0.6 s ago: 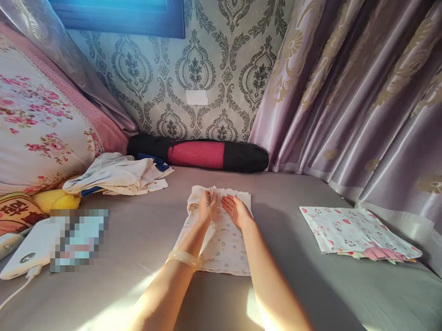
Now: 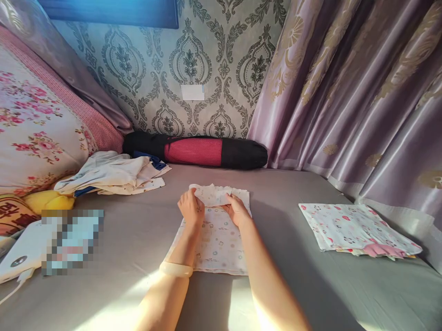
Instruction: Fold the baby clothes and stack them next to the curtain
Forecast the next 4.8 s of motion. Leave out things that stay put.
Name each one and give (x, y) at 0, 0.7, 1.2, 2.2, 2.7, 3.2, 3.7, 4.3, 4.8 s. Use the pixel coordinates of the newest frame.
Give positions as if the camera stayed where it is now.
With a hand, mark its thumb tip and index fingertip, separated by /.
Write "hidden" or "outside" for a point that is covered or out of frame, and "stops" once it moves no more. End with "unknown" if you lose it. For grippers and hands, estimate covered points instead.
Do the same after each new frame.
left hand: (194, 199)/(197, 191) (198, 203)/(201, 196) (200, 202)/(199, 196) (213, 200)/(213, 193) (214, 200)/(209, 192) (211, 196)/(205, 188) (210, 197)/(202, 190) (207, 197)/(200, 191) (217, 203)/(216, 195)
right hand: (226, 194)/(223, 192) (237, 201)/(236, 190) (243, 200)/(245, 189) (219, 203)/(217, 195) (223, 201)/(224, 194) (229, 199)/(232, 190) (231, 200)/(235, 193) (238, 200)/(244, 195) (224, 201)/(224, 194)

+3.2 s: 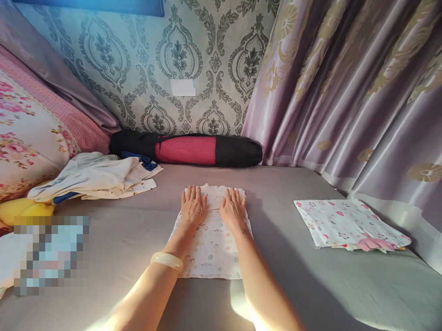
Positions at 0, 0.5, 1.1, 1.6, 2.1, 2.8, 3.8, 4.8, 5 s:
left hand: (205, 196)/(199, 188) (204, 198)/(196, 191) (201, 197)/(193, 191) (212, 204)/(210, 195) (209, 203)/(213, 192) (207, 221)/(206, 206) (177, 216)/(177, 218) (169, 268)/(174, 253) (168, 268)/(173, 264)
right hand: (224, 199)/(227, 190) (226, 200)/(230, 193) (233, 199)/(239, 194) (219, 202)/(219, 194) (215, 202)/(215, 192) (215, 220)/(214, 207) (251, 243)/(244, 232) (259, 283)/(251, 266) (259, 284)/(253, 266)

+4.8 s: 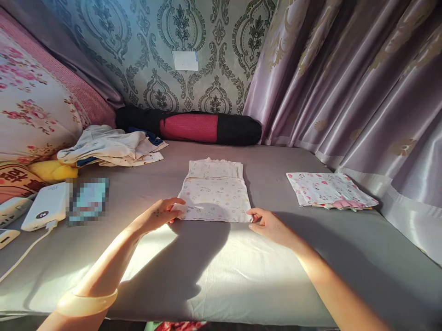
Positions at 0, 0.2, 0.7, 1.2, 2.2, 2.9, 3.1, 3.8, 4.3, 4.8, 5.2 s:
white baby shirt with pastel print: (215, 190) (215, 191) (215, 188) (215, 182) (216, 172) stops
left hand: (182, 211)/(185, 205) (181, 211)/(184, 211) (181, 209)/(181, 207) (182, 189)/(178, 195) (196, 167)/(194, 161) (198, 170)/(197, 160) (200, 171)/(197, 159) (201, 170)/(200, 164) (213, 169)/(213, 162) (214, 170)/(214, 165) (210, 169)/(211, 163)
right hand: (251, 224)/(246, 215) (252, 225)/(248, 215) (253, 211)/(250, 212) (252, 194)/(249, 194) (238, 175)/(241, 166) (234, 176)/(239, 164) (233, 176)/(239, 163) (228, 178)/(232, 171) (218, 169)/(217, 162) (217, 171)/(216, 164) (214, 169)/(213, 162)

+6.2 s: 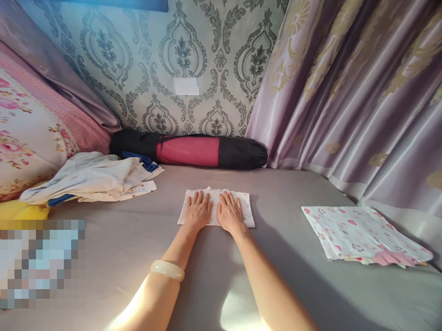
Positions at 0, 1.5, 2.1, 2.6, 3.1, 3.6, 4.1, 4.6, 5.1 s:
left hand: (211, 203)/(208, 195) (198, 201)/(192, 194) (203, 200)/(197, 192) (204, 200)/(199, 192) (213, 205)/(208, 196) (212, 204)/(210, 198) (192, 209)/(192, 202) (183, 209)/(185, 205) (181, 209)/(185, 204)

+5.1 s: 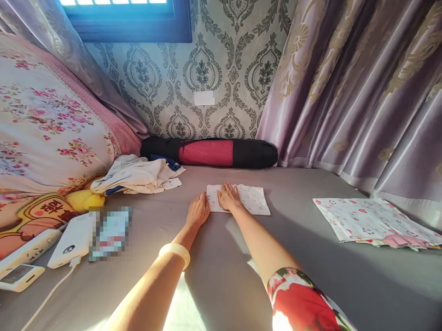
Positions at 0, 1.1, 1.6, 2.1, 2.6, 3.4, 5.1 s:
left hand: (206, 198)/(208, 195) (204, 200)/(207, 194) (202, 200)/(204, 192) (216, 202)/(215, 195) stops
right hand: (219, 190)/(222, 185) (210, 195)/(212, 188) (207, 195)/(207, 188) (225, 193)/(224, 186) (227, 194)/(226, 188) (240, 194)/(241, 187) (257, 192)/(253, 188)

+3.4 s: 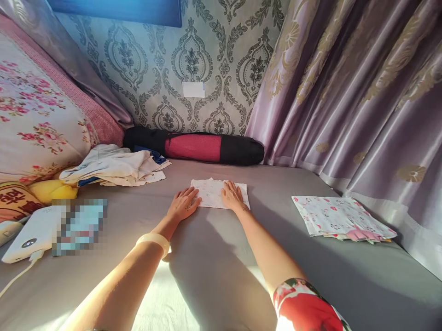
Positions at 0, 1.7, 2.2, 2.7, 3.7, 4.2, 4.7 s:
white baby shirt with pastel print: (219, 194) (218, 195) (219, 194) (219, 184) (218, 210) stops
right hand: (223, 190)/(225, 183) (241, 188)/(237, 184) (242, 188)/(238, 184) (246, 176)/(244, 172) (255, 221)/(246, 223) (245, 214)/(242, 220) (220, 207)/(218, 197)

